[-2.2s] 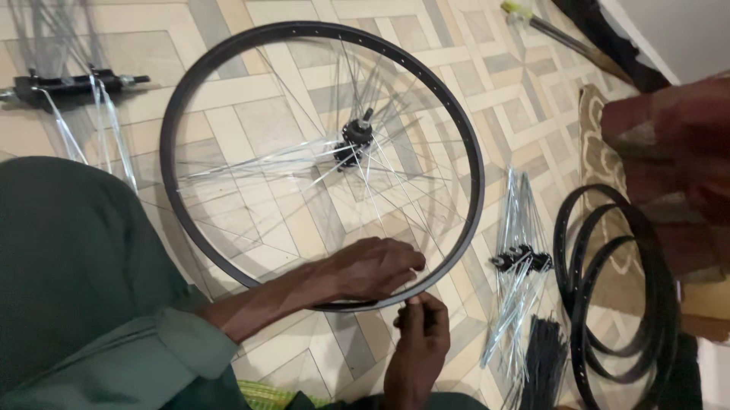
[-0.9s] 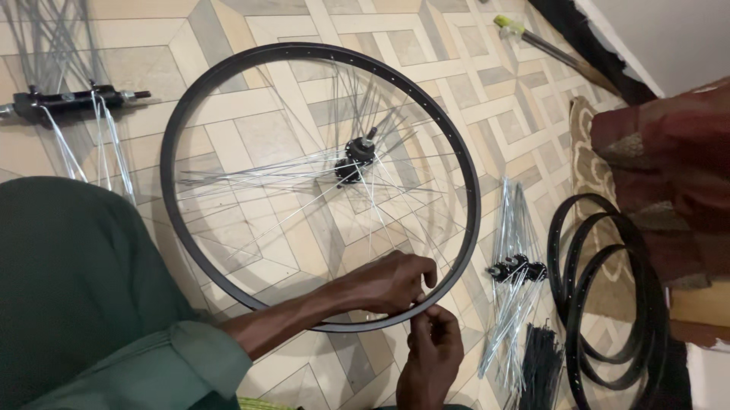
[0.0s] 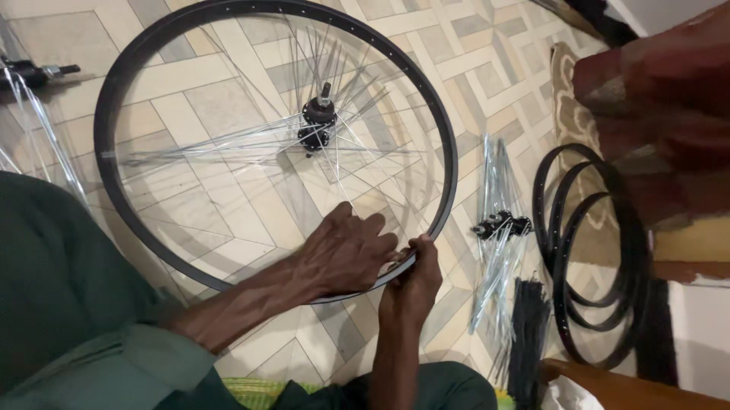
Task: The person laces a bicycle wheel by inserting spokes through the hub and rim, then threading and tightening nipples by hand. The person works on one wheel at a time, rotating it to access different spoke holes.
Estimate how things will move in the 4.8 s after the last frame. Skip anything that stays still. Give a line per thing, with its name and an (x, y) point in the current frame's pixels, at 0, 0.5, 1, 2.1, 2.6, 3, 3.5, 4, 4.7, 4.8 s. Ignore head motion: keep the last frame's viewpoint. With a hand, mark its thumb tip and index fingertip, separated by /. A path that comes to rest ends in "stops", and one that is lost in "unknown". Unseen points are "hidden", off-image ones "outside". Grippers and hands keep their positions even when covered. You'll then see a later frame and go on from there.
black bicycle wheel with hub and spokes: (277, 150) (283, 155) (304, 150) (323, 157) (311, 163) (306, 162) (306, 163) (306, 165) (313, 158) (323, 154)
left hand: (394, 254)/(381, 249) (379, 225)/(350, 232) (302, 140)/(314, 98) (305, 150)/(299, 159) (346, 154)/(333, 158) (354, 145)/(344, 161) (350, 150)/(351, 147) (347, 150)/(351, 153) (357, 146)/(344, 151) (358, 140)/(347, 145)
right hand: (427, 236)/(413, 239) (438, 228)/(421, 234) (439, 233)/(427, 239) (467, 231)/(453, 236) (449, 245)/(434, 249) (443, 246)/(431, 250) (440, 249)/(431, 247) (440, 251)/(426, 250) (438, 247)/(429, 255) (437, 244)/(430, 256)

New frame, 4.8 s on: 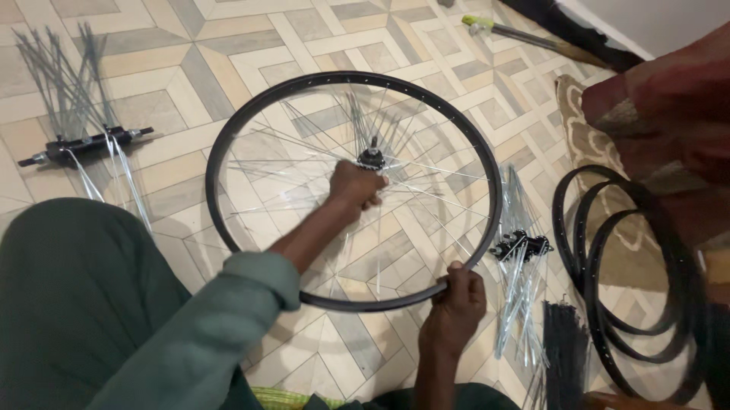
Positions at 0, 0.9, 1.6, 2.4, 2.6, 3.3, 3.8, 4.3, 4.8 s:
black bicycle wheel with hub and spokes: (354, 191) (337, 199) (330, 192) (318, 191) (319, 192) (317, 193) (316, 193) (317, 197) (327, 202)
left hand: (384, 179)/(374, 184) (419, 266)/(407, 269) (421, 271)/(409, 268) (423, 267)/(415, 268) (420, 270)/(410, 261) (424, 274)/(408, 263) (421, 272)/(408, 261) (419, 279)/(408, 270) (429, 289)/(420, 260)
right hand: (459, 265)/(454, 276) (450, 269)/(439, 275) (455, 322)/(446, 319) (451, 318)/(449, 318) (449, 312)/(444, 307) (435, 308)/(443, 304) (435, 310)/(442, 306) stops

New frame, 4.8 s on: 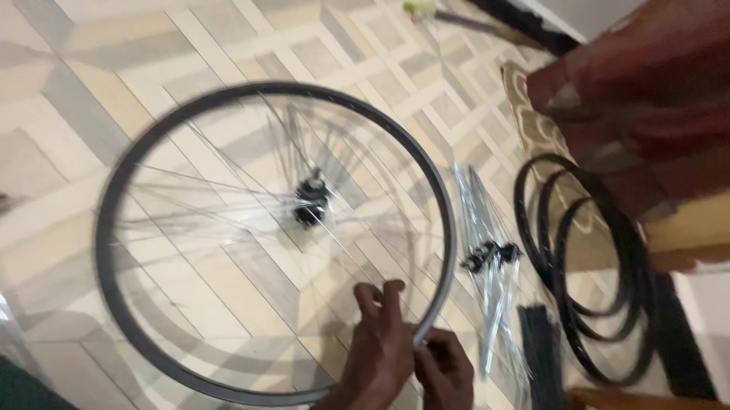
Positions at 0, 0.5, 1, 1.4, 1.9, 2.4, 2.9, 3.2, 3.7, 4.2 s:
black bicycle wheel with hub and spokes: (276, 243) (300, 244) (295, 242) (298, 243) (299, 245) (296, 244) (293, 243) (296, 238) (308, 245) (317, 240)
left hand: (406, 332)/(391, 298) (417, 343)/(423, 307) (424, 338)/(427, 295) (425, 338)/(430, 294) (428, 347)/(429, 292) (418, 332)/(422, 289) (428, 350)/(430, 288) (423, 308)/(430, 282) (284, 213)/(298, 204) (292, 245)/(303, 226)
right hand: (417, 346)/(419, 335) (414, 347)/(424, 333) (419, 343)/(428, 330) (417, 342)/(427, 331) (417, 345)/(430, 333) (418, 345)/(424, 332) (418, 346)/(423, 334) (422, 340)/(435, 323) (374, 354)/(363, 352) (400, 334)/(390, 352)

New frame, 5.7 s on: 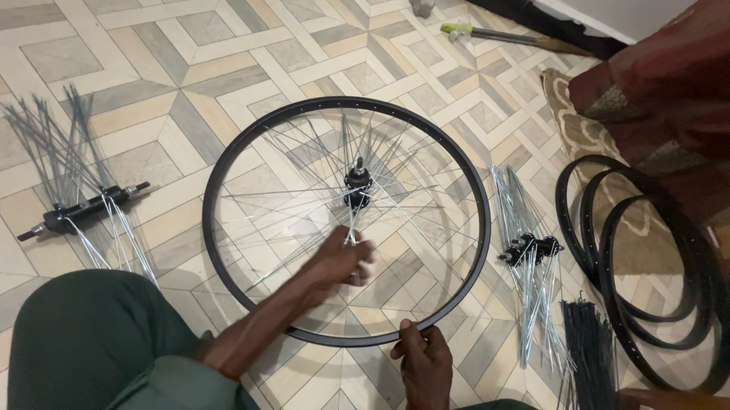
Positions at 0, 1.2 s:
left hand: (369, 245)/(361, 244) (436, 284)/(423, 254)
right hand: (405, 318)/(404, 337) (454, 316)/(440, 312)

